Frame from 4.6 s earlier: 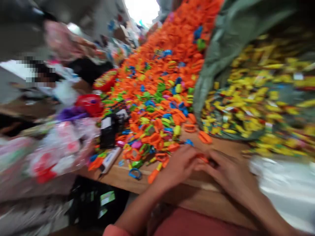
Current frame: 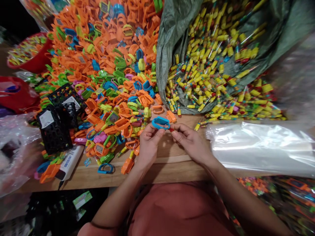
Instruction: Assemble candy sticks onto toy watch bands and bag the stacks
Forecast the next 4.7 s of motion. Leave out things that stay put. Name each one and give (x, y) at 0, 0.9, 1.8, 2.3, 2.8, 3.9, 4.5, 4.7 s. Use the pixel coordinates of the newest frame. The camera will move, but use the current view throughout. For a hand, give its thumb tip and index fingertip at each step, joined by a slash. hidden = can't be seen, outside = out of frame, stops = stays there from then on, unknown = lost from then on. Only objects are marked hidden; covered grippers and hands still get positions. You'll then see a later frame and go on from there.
blue toy watch band: (160, 123) (163, 129) (147, 114) stops
orange toy watch band: (171, 117) (171, 117) (172, 119) (172, 118) (174, 125) (144, 155) stops
orange toy watch band: (157, 109) (157, 109) (157, 109) (157, 109) (157, 109) (157, 109) (164, 114) (165, 115)
yellow candy stick: (199, 126) (199, 126) (187, 127) (179, 126) (180, 134) (144, 142) stops
left hand: (166, 128)/(163, 127) (170, 134)/(168, 133) (168, 118)/(175, 118) (175, 122)/(171, 122) (179, 127)/(173, 129) (148, 122)/(148, 119) (166, 118)/(169, 117) (165, 122)/(171, 119)
right hand: (171, 132)/(168, 131) (175, 136)/(171, 133) (189, 128)/(184, 127) (179, 128)/(173, 128) (181, 132)/(176, 131) (178, 118)/(173, 117) (172, 121)/(168, 117) (171, 122)/(167, 118)

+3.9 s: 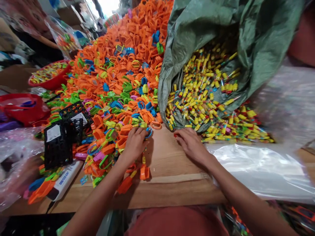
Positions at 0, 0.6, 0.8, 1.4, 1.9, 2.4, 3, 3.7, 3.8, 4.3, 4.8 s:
green woven sack of candy sticks: (219, 56) (219, 56) (219, 56) (219, 56) (219, 56) (223, 18) outside (227, 43) stops
orange toy watch band: (156, 125) (165, 132) (165, 134) (166, 140) (155, 148) stops
green toy watch band: hidden hidden hidden hidden hidden hidden hidden (171, 123) (171, 123) (167, 131) (164, 133)
yellow candy stick: hidden (172, 137) (172, 139) (172, 145) (151, 158) stops
yellow candy stick: hidden hidden hidden hidden hidden hidden hidden hidden hidden (180, 131) (173, 141)
left hand: (149, 139)/(150, 136) (166, 136)/(169, 136) (165, 140)/(171, 137) (165, 145)/(173, 146) (151, 131)/(151, 123) (178, 104)/(176, 100) (189, 85)/(192, 80) (162, 103)/(164, 98) (160, 111)/(164, 110) (165, 132)/(169, 130) (167, 138)/(164, 137)
right hand: (177, 137)/(173, 135) (171, 140)/(168, 135) (170, 141)/(167, 137) (171, 146)/(169, 145) (224, 88)/(225, 87) (226, 91)/(231, 82) (268, 49)/(274, 29) (210, 110)/(204, 104) (204, 116)/(197, 114) (185, 135)/(180, 135) (171, 142)/(168, 142)

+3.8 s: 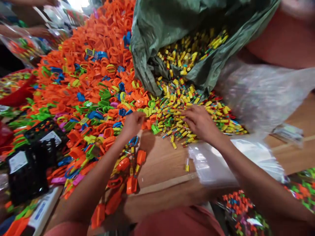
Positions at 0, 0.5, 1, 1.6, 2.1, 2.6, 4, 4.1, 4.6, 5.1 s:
green toy watch band: (155, 129) (152, 137) (146, 143) (146, 150) (147, 154) hidden hidden hidden hidden hidden
orange toy watch band: hidden hidden (146, 130) (146, 130) (146, 130) (146, 130) (155, 145) (155, 143) (148, 147) (147, 149)
yellow candy stick: hidden (163, 137) (155, 150) (154, 157) (154, 160) hidden hidden hidden hidden hidden
yellow candy stick: hidden hidden hidden hidden hidden (164, 138) (160, 152) (159, 151) (156, 152) (157, 154)
left hand: (141, 119)/(146, 116) (150, 139)/(154, 136) (147, 151)/(145, 147) (147, 157)/(147, 154) (149, 160)/(149, 159) unknown
right hand: (184, 119)/(177, 117) (168, 141)/(164, 141) (153, 152)/(151, 151) (151, 160)/(151, 158) (153, 163)/(153, 161) (173, 148)/(165, 148) (155, 154)/(156, 153) (156, 154)/(156, 153) (154, 156)/(154, 154) (156, 159)/(154, 150)

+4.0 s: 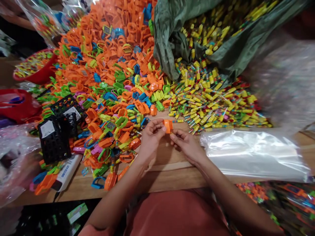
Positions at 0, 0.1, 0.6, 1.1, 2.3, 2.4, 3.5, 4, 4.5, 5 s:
orange toy watch band: (168, 126) (168, 124) (161, 126) (161, 128) hidden hidden hidden hidden hidden hidden
orange toy watch band: (153, 110) (153, 110) (153, 110) (153, 110) (156, 109) (162, 114) (153, 126) (150, 133) stops
orange toy watch band: hidden hidden hidden hidden hidden hidden hidden hidden (160, 112) (164, 118)
yellow candy stick: hidden hidden hidden hidden (177, 124) (174, 123) (162, 137) (151, 128) (151, 128) hidden
left hand: (169, 127)/(162, 121) (171, 128)/(165, 123) (164, 130)/(162, 131) (163, 132)/(160, 133) (156, 114)/(156, 112) (161, 119)/(161, 116) (147, 132)/(157, 132) (142, 107)/(148, 108) (159, 111)/(156, 114) (165, 119)/(159, 120)
right hand: (168, 134)/(167, 135) (169, 134)/(167, 135) (168, 135)/(166, 134) (169, 137)/(166, 130) (176, 126)/(173, 122) (174, 124)/(170, 123) (168, 130)/(164, 130) (178, 120)/(171, 121) (171, 124)/(169, 123) (171, 129)/(168, 127)

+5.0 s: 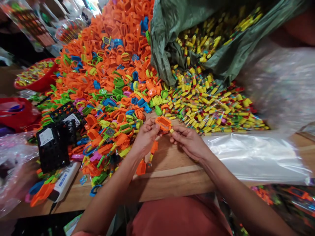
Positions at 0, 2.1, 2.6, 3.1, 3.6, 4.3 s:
yellow toy watch band: hidden hidden hidden (160, 113) (165, 124) (152, 138)
yellow candy stick: hidden hidden hidden (174, 129) (171, 130) (161, 143)
right hand: (170, 134)/(168, 132) (179, 132)/(169, 129) (176, 129)/(169, 127) (174, 130)/(169, 127) (168, 132)/(167, 129) (167, 143)/(165, 141)

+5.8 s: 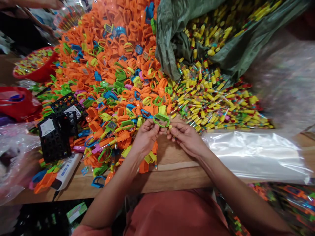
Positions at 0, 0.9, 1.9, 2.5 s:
green toy watch band: (161, 121) (128, 126) hidden hidden
yellow candy stick: hidden (173, 119) (172, 123) (173, 127)
left hand: (163, 126)/(157, 126) (130, 120)/(125, 120) (164, 122)/(167, 119) (164, 128)/(172, 127)
right hand: (169, 129)/(166, 129) (174, 120)/(168, 119) (170, 123)/(168, 122) (168, 130)/(168, 127)

